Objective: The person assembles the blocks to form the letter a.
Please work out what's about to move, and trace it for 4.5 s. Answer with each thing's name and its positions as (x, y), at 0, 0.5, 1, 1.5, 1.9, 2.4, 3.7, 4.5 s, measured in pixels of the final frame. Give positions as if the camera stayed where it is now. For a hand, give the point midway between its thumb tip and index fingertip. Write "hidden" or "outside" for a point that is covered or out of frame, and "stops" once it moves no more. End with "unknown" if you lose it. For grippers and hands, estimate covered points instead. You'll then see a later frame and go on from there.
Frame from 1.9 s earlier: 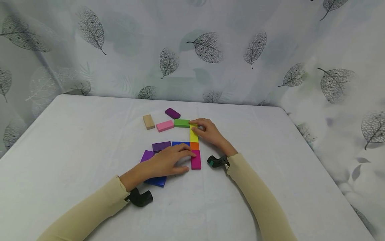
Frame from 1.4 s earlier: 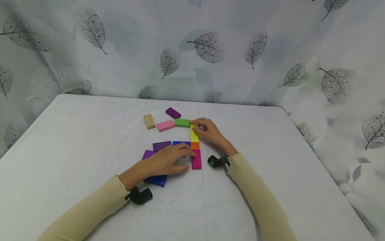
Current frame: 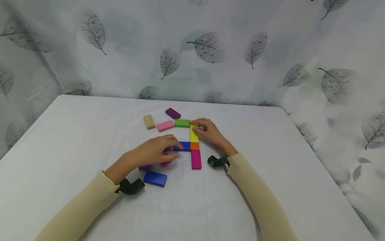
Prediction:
small magenta square block: (166, 163) (166, 163) (166, 163) (165, 160) (167, 161) (171, 162) (182, 171) (188, 175)
left hand: (181, 154) (175, 157) (172, 160) (169, 164) (169, 163) (173, 165) (185, 174) (189, 176)

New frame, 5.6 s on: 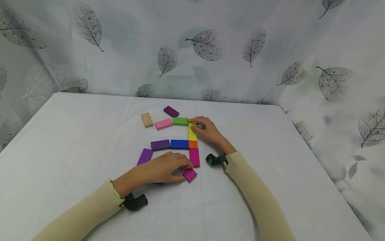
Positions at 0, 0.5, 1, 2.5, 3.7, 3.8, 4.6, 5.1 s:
left hand: (190, 175) (190, 175) (189, 172) (174, 132) (172, 113) stops

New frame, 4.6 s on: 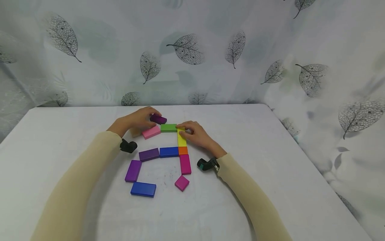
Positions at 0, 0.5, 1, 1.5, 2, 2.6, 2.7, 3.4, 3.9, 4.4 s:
plum purple rectangular block: (158, 119) (158, 120) (157, 120) (157, 119) (157, 119) (158, 121) (158, 122) (163, 125) (167, 129) (169, 136)
left hand: (160, 121) (159, 121) (158, 120) (158, 120) (157, 120) (159, 123) (159, 123) (164, 127) (168, 131) (170, 137)

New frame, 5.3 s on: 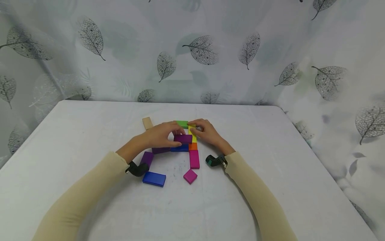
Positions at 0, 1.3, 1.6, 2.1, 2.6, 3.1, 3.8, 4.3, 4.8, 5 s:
plum purple rectangular block: (183, 139) (181, 152) (180, 155) (179, 162) (178, 167) (177, 175) (174, 178) (173, 182) stops
left hand: (184, 140) (182, 154) (180, 156) (180, 164) (179, 169) (178, 176) (175, 180) (175, 184) stops

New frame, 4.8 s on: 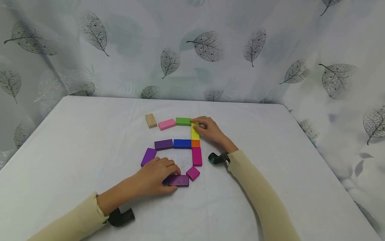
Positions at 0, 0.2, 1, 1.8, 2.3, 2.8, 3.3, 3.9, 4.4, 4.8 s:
left hand: (179, 182) (179, 181) (190, 178) (189, 179) (197, 176) (195, 174) (190, 177) (185, 182) (183, 170) (176, 158)

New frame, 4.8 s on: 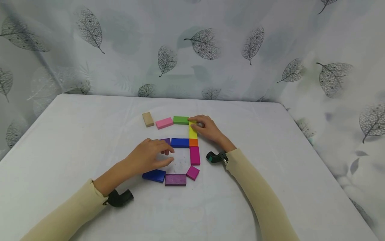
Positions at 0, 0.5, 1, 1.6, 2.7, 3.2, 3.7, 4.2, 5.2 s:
natural wood rectangular block: (148, 119) (148, 119) (148, 119) (148, 119) (149, 121) (148, 122) (146, 123) (148, 124) (158, 128)
left hand: (174, 158) (165, 147) (157, 136) (152, 125) (151, 121) (150, 123) (149, 124) (150, 125) (161, 130)

